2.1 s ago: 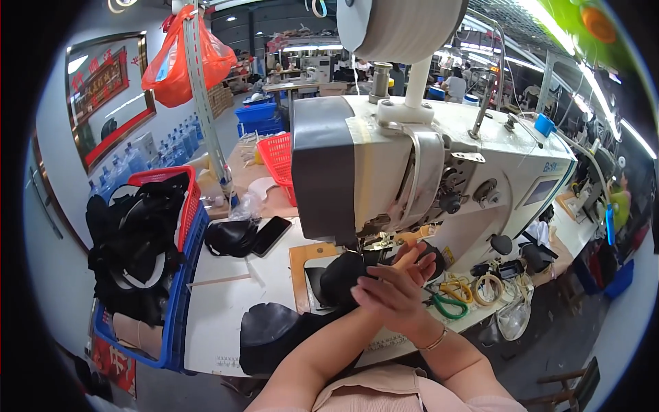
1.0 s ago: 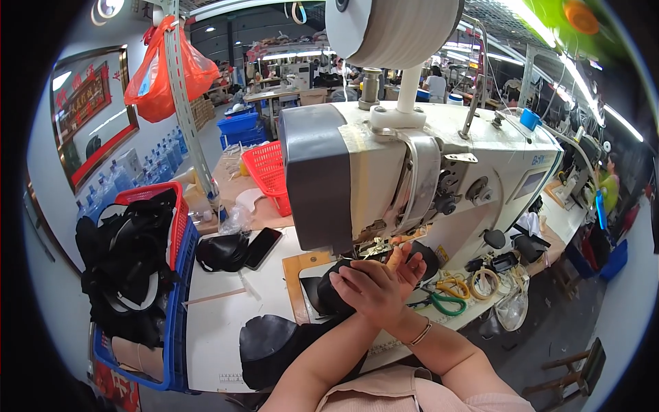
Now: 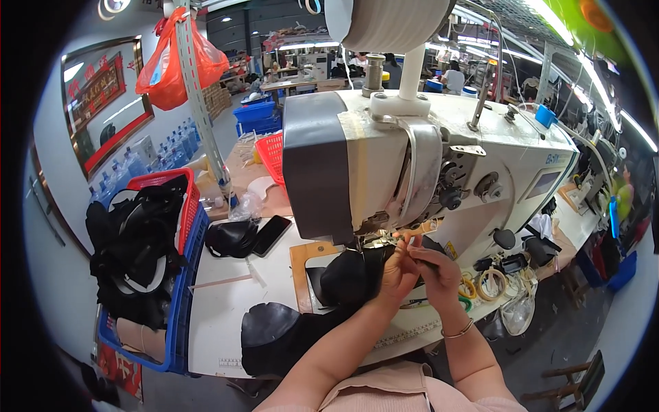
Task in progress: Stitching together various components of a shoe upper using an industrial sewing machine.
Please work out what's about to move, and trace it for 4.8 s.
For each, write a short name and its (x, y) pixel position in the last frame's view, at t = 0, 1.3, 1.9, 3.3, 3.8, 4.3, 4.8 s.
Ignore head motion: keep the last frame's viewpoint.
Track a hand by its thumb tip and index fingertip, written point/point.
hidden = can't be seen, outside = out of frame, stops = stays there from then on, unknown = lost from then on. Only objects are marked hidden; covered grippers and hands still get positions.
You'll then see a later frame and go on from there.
right hand: (418, 264)/(415, 254) (353, 265)/(353, 260) (416, 216)/(412, 212) (433, 226)/(432, 220) (428, 225)/(425, 220) (410, 264)/(406, 262) (354, 272)/(354, 266)

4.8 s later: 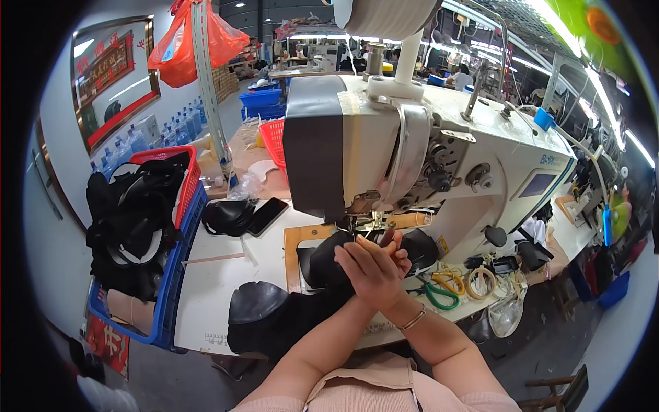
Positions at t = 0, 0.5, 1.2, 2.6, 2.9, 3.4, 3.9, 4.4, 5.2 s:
black leather and fabric shoe upper: (307, 305) (328, 303) (313, 309) (328, 305) (325, 307) (307, 290) stops
left hand: (386, 238)/(394, 227) (348, 333)/(359, 310) (342, 253)/(341, 245) (344, 246)/(347, 239) (340, 245)/(343, 232) (371, 288)/(380, 272) (392, 232)/(389, 224) (380, 230)/(393, 214) (386, 232)/(390, 223)
right hand: (346, 254)/(346, 248) (473, 254)/(475, 253) (354, 292)/(355, 278) (362, 275)/(352, 269) (362, 272)/(350, 265) (479, 247)/(489, 245) (470, 259)/(473, 255) (354, 271)/(346, 267) (363, 264)/(358, 255)

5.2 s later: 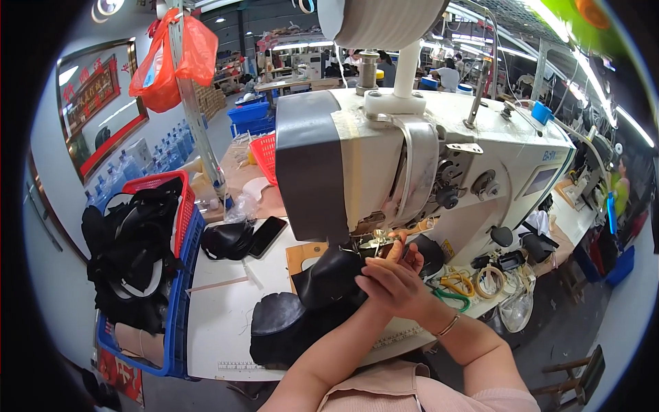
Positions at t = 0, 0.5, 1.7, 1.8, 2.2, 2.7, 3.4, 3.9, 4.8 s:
black leather and fabric shoe upper: (315, 312) (315, 312) (315, 312) (315, 312) (315, 312) (315, 312) (315, 312) (315, 312) (327, 322)
left hand: (389, 244)/(392, 234) (389, 245)/(399, 235) (396, 254)/(406, 242) (394, 249)/(406, 240) (397, 249)/(405, 238) (397, 248)/(402, 236) (394, 249)/(404, 241) (391, 254)/(402, 246) (344, 261)/(346, 254)
right hand: (369, 280)/(363, 273) (407, 275)/(395, 272) (377, 245)/(389, 237) (377, 245)/(386, 233) (380, 249)/(383, 237) (380, 248)/(381, 237) (374, 244)/(383, 232) (374, 244)/(383, 237) (369, 299)/(361, 298)

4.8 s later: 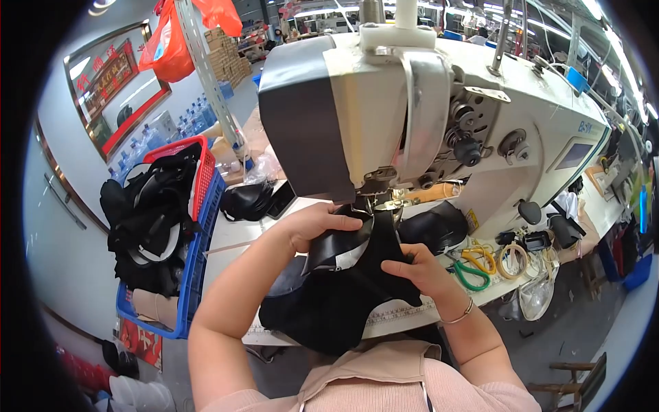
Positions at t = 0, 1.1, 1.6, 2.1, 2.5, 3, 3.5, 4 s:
black leather and fabric shoe upper: (340, 288) (350, 287) (357, 286) (347, 286) (349, 290) (348, 283) (356, 280) (359, 275)
left hand: (359, 224)/(363, 217) (362, 230)/(364, 223) (362, 226)/(362, 221) (358, 217)/(363, 214) (359, 228)/(362, 220) (364, 237)/(367, 223) (366, 228)/(365, 220) (356, 227)/(362, 219)
right hand: (383, 266)/(376, 264) (386, 263)/(377, 257) (398, 255)/(389, 252) (397, 261)/(398, 246) (381, 269)/(376, 257) (383, 271)/(376, 259) (390, 255)/(381, 247) (400, 250)/(391, 239)

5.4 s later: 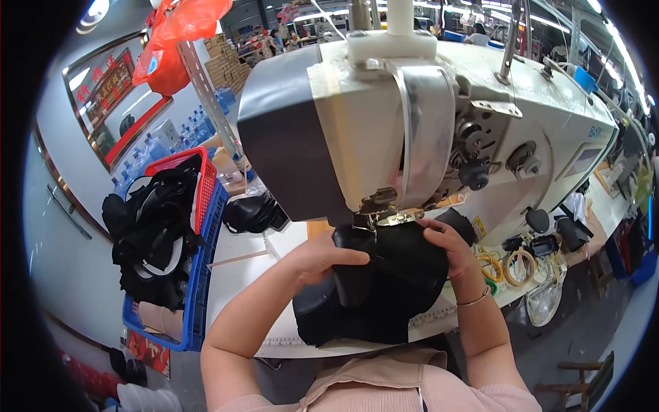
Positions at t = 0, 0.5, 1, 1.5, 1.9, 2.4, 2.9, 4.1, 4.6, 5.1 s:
left hand: (368, 256)/(371, 238) (354, 249)/(363, 238) (361, 263)/(364, 236) (363, 262)/(362, 233) (365, 266)/(371, 233) (374, 251)/(374, 234) stops
right hand: (427, 234)/(412, 225) (416, 279)/(415, 259) (416, 277)/(414, 258) (419, 271)/(417, 254) (427, 264)/(422, 250) (431, 239)/(425, 229) (475, 212)/(464, 212) (445, 195)/(442, 186) (442, 214)/(445, 210) (424, 239)/(429, 232)

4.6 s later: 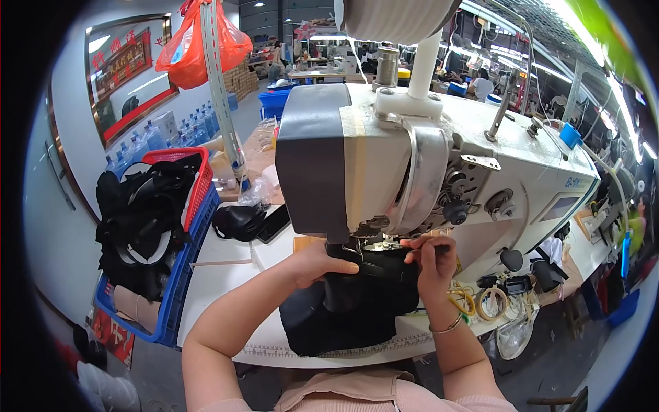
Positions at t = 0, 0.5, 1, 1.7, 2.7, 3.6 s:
left hand: (357, 269)/(358, 250) (356, 267)/(359, 250) (355, 265)/(360, 253) (345, 253)/(348, 246) (352, 264)/(357, 249) (343, 261)/(346, 247)
right hand: (426, 245)/(428, 241) (406, 265)/(412, 259) (359, 271)/(359, 262) (377, 255)/(376, 243) (418, 212)/(416, 211) (477, 267)/(479, 265)

